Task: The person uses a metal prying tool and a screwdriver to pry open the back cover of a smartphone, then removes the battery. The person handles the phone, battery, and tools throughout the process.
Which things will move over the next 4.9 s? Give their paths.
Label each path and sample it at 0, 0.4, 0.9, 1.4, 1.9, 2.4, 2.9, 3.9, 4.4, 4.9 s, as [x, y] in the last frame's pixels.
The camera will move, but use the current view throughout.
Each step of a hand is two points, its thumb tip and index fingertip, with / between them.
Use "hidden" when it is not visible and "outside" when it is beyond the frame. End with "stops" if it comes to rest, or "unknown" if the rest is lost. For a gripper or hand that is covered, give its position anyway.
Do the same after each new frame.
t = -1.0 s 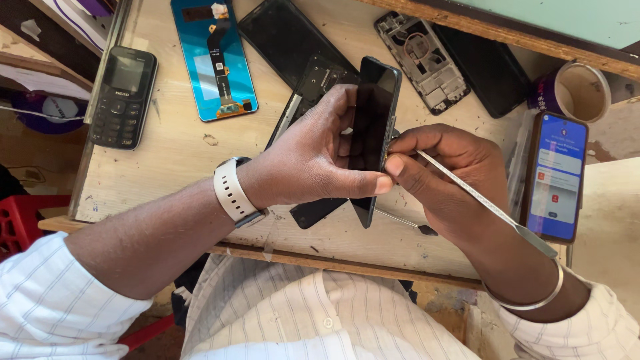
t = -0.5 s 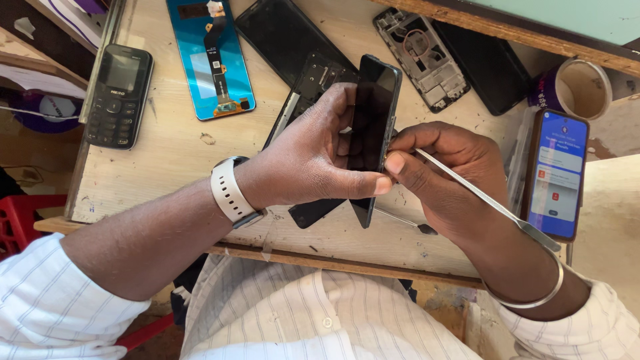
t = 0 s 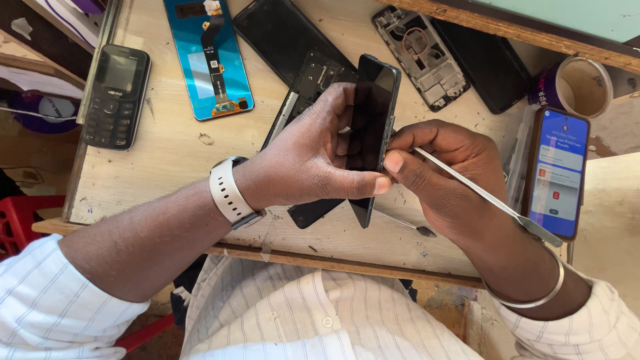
black smartphone with exposed battery: [372, 138] [371, 138] [372, 138] [374, 140] [373, 140] [375, 140] [359, 126] [373, 143] [361, 113] [364, 127]
metal prying tool: [482, 193] [482, 192] [483, 189] [483, 185] [485, 182] [485, 183] [504, 195] [489, 168] [509, 169] [500, 190]
left hand: [384, 189]/[383, 97] [384, 190]/[382, 99] [384, 190]/[383, 97] [384, 194]/[385, 100] [381, 194]/[384, 99] [384, 194]/[385, 102] [345, 129]/[394, 108] [349, 151]/[396, 152] [378, 157]/[381, 72] [386, 168]/[382, 74]
right hand: [397, 163]/[391, 151] [399, 160]/[391, 151] [395, 168]/[391, 152] [398, 166]/[393, 154] [396, 170]/[389, 155] [400, 164]/[392, 152] [436, 129]/[429, 121] [409, 154]/[401, 131] [457, 128]/[446, 96] [427, 158]/[434, 142]

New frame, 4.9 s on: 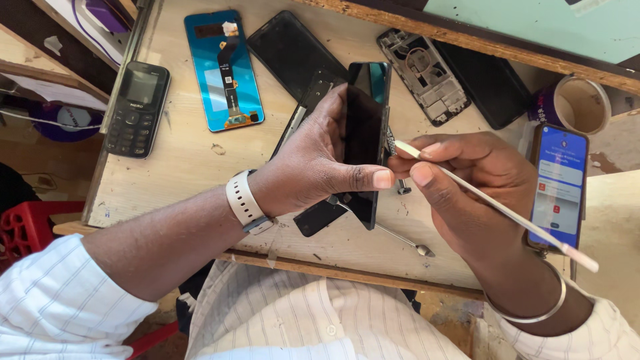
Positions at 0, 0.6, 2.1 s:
metal prying tool: [495, 204] [502, 191] [500, 187]
right hand: [426, 172]/[432, 158] [423, 174]/[413, 161] [418, 175]/[410, 161]

